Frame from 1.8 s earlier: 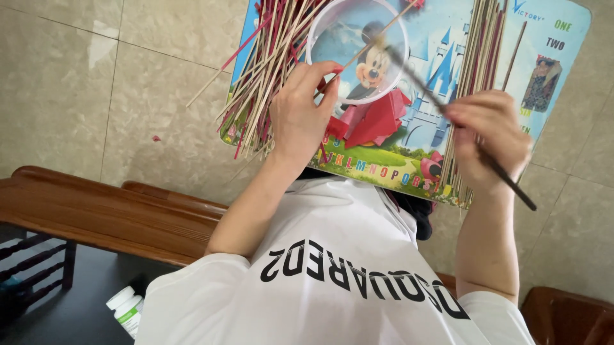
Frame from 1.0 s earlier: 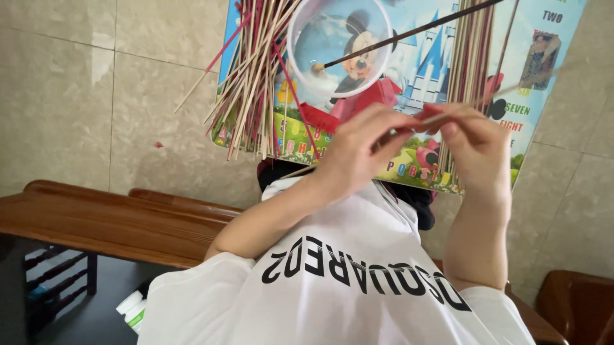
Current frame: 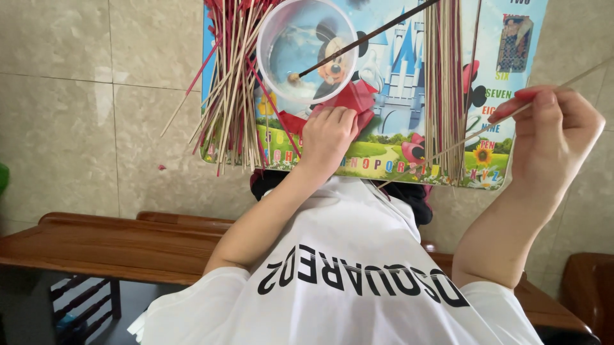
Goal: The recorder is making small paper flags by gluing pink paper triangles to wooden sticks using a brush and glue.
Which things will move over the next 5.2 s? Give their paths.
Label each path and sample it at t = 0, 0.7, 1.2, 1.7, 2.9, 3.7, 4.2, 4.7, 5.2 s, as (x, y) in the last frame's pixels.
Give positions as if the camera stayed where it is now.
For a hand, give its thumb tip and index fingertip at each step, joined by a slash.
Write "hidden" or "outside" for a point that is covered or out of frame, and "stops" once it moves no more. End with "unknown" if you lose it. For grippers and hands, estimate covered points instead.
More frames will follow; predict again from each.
thin wooden stick: (501, 120) (499, 118) (518, 100) (457, 107) (458, 108) (426, 101) (426, 101) (425, 99) (419, 99)
pink paper triangle: (353, 103) (354, 105) (358, 117) (374, 121) (401, 112) (372, 46) (376, 48) (369, 45) (367, 44)
left hand: (353, 118)/(349, 120) (350, 129)/(355, 105) (357, 127)/(353, 121) (367, 131)/(365, 116) (378, 141)/(372, 82) (394, 48)/(396, 42) (407, 54)/(410, 41) (403, 50)/(406, 32) (402, 50)/(406, 37)
right hand: (546, 95)/(519, 106) (528, 98)/(506, 107) (521, 99)/(497, 111) (410, 136)/(407, 107) (425, 127)/(427, 118) (432, 112)/(433, 110) (429, 112)/(429, 109) (424, 110)/(426, 105) (422, 114)/(424, 83)

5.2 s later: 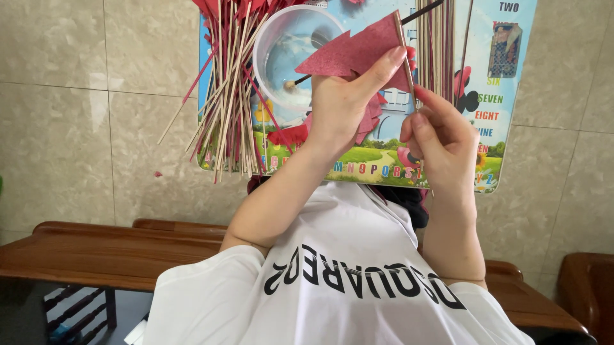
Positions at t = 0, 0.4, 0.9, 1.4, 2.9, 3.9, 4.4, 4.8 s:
thin wooden stick: (414, 103) (412, 108) (410, 108) (417, 104) (485, 113) (499, 98) (502, 98) (513, 98)
pink paper triangle: (363, 52) (363, 54) (361, 54) (362, 53) (400, 113) (419, 92) stops
left hand: (396, 57)/(400, 45) (391, 56)/(398, 43) (392, 55)/(395, 42) (389, 43)/(391, 23) (410, 115)/(396, 111) (415, 89)/(415, 79) (411, 85)/(414, 75) (406, 81)/(412, 75)
right hand: (418, 118)/(419, 88) (413, 120)/(412, 92) (413, 120)/(411, 92) (417, 118)/(417, 85) (460, 121)/(445, 88) (454, 93)/(464, 83) (457, 93)/(465, 84) (464, 88)/(472, 78)

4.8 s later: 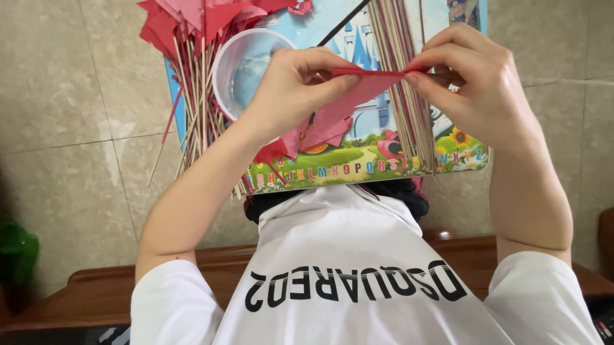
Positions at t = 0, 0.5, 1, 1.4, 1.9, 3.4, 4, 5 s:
thin wooden stick: (460, 76) (459, 71) (455, 70) (442, 80) (432, 73) (420, 83) (385, 81) (219, 112)
pink paper triangle: (365, 89) (364, 86) (363, 91) (365, 104) (364, 97) (364, 81) (299, 70) (182, 44)
left hand: (351, 83)/(358, 75) (355, 83)/(360, 74) (361, 75)/(361, 77) (380, 87)/(377, 90) (379, 85)/(373, 81) (344, 93)/(356, 73) (273, 73)/(279, 56) (201, 75)/(203, 71)
right hand: (412, 76)/(416, 64) (412, 71)/(417, 61) (408, 74)/(412, 65) (402, 85)/(410, 73) (395, 89)/(398, 72) (400, 81)/(403, 76) (413, 86)/(414, 75) (328, 127)/(324, 96)

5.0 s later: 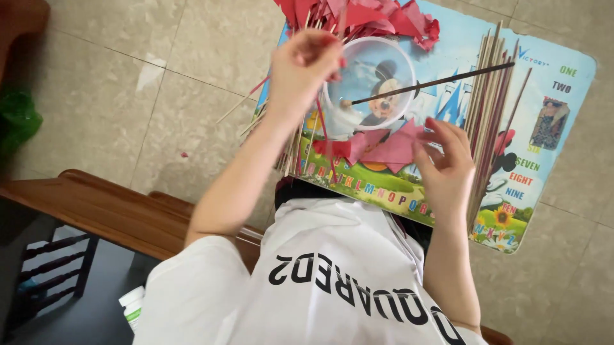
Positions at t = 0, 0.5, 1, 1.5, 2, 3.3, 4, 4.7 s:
long dark-handled glue brush: (429, 83) (429, 83) (429, 83) (429, 83) (429, 83) (429, 83) (436, 112) (462, 134)
thin wooden stick: (332, 88) (279, 87) hidden hidden hidden hidden hidden hidden
pink paper triangle: (336, 15) (334, 24) (357, 7) (357, 7) (357, 7) (357, 7) (357, 7) hidden
thin wooden stick: hidden hidden hidden (480, 164) (498, 155) (546, 163) (356, 104) (346, 101)
left hand: (340, 49)/(341, 47) (311, 52)/(306, 49) (367, 110)/(372, 103) (447, 166)/(450, 155) (420, 158)/(429, 140) (407, 161)/(414, 150) (356, 115)/(366, 106) (349, 102)/(346, 100)
right hand: (417, 147)/(430, 120) (458, 170)/(468, 156) (476, 168)/(481, 169) (476, 172)/(475, 171) (477, 169)/(492, 150) (529, 186)/(537, 179) (466, 92)/(457, 94) (481, 151)/(475, 138)

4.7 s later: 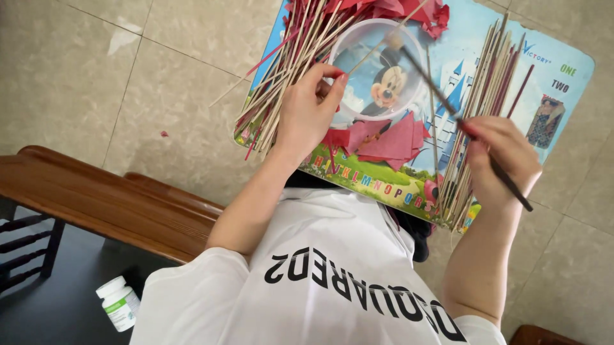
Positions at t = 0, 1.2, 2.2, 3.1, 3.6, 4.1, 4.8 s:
long dark-handled glue brush: (460, 123) (484, 102) (476, 104) (475, 113) (474, 115) (439, 133) (496, 102)
right hand: (476, 141)/(472, 127) (488, 128)/(491, 116) (482, 132)/(486, 116) (486, 133)/(481, 121) (480, 142)/(485, 125) (449, 154)/(450, 143) (496, 126)/(503, 110)

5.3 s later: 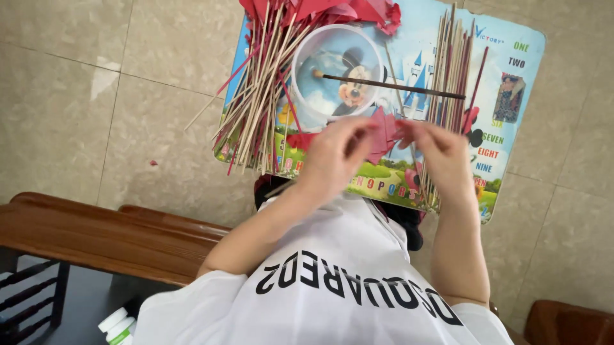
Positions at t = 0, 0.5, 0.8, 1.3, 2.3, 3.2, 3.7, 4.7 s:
thin wooden stick: (369, 142) (458, 165) (448, 171) (438, 173) (392, 152) (430, 150) (432, 145) (462, 147)
pink paper triangle: (378, 134) (378, 134) (378, 140) (401, 164) (373, 162) (420, 89) (422, 74) (428, 87)
left hand: (365, 134)/(366, 120) (370, 166)/(374, 135) (368, 154)/(369, 144) (392, 158)/(394, 152) (371, 177)/(377, 170) (425, 93)/(429, 85) (426, 77)/(431, 67) (401, 101)/(400, 89)
right hand: (416, 131)/(402, 122) (483, 152)/(468, 149) (473, 155)/(460, 153) (446, 158)/(429, 160) (401, 169)/(396, 161) (427, 160)/(416, 152) (429, 156)/(418, 149) (459, 173)/(457, 164)

